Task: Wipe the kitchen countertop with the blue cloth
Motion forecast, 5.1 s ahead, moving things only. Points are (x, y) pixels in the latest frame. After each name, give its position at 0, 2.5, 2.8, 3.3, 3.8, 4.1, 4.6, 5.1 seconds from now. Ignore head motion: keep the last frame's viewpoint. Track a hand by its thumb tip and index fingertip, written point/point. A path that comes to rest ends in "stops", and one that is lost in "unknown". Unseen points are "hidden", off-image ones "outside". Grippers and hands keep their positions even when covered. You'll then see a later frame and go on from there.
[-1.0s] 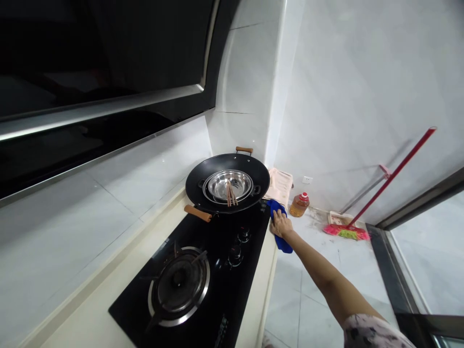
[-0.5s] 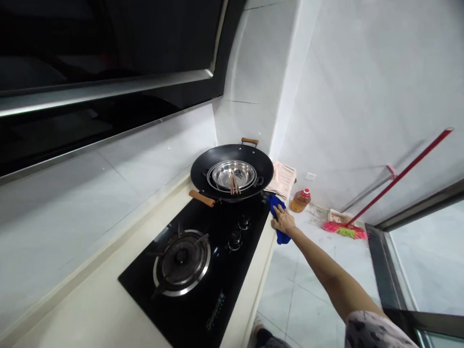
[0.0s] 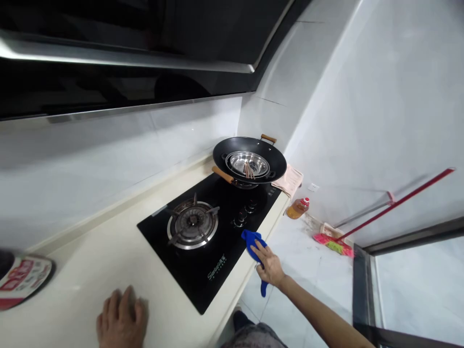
blue cloth: (257, 251) (206, 285) (170, 300) outside outside outside outside outside
right hand: (261, 268)/(251, 247) (202, 291)/(189, 268) (159, 315)/(145, 292) outside outside outside outside outside

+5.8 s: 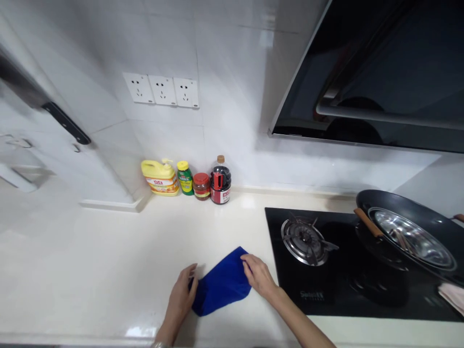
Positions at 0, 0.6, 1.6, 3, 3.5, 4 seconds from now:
blue cloth: (223, 283) (220, 261) (225, 269) (246, 199) (251, 196) (243, 217)
left hand: (196, 277)/(197, 270) (198, 268)/(198, 268) (232, 274)/(232, 258) (257, 202)/(257, 194) (261, 198)/(263, 193) (254, 219)/(256, 211)
right hand: (245, 265)/(238, 259) (243, 250)/(237, 248) (292, 284)/(285, 272) unknown

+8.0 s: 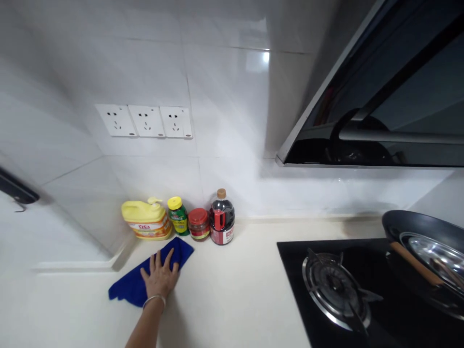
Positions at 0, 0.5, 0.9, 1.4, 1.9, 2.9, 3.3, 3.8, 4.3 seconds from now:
blue cloth: (151, 274) (159, 288) (231, 342) outside outside outside outside outside (248, 285)
left hand: (173, 262)/(170, 250) (182, 280)/(182, 264) outside/(255, 318) outside outside outside outside outside (267, 289)/(269, 270)

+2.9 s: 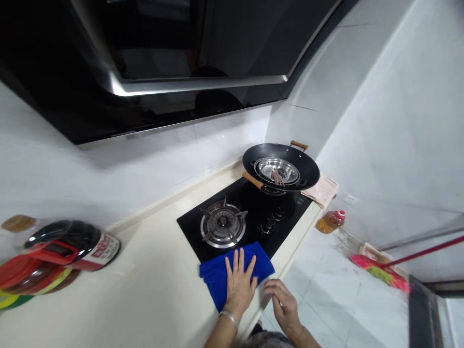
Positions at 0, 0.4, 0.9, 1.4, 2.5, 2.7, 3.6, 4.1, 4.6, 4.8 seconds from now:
blue cloth: (236, 274) (200, 315) outside (149, 290) (167, 317) (188, 344) outside outside outside outside
left hand: (253, 275)/(256, 255) (209, 323)/(218, 292) outside (170, 277)/(168, 259) (189, 305)/(189, 282) (209, 335)/(211, 306) outside outside/(243, 334) outside outside
right hand: (274, 292)/(265, 294) (249, 306)/(240, 315) (240, 312)/(229, 314) (238, 310)/(231, 312) (239, 307)/(231, 310) (242, 302)/(234, 307) (241, 304)/(233, 309) (241, 305)/(234, 310) (242, 307)/(238, 307) (244, 307)/(240, 306)

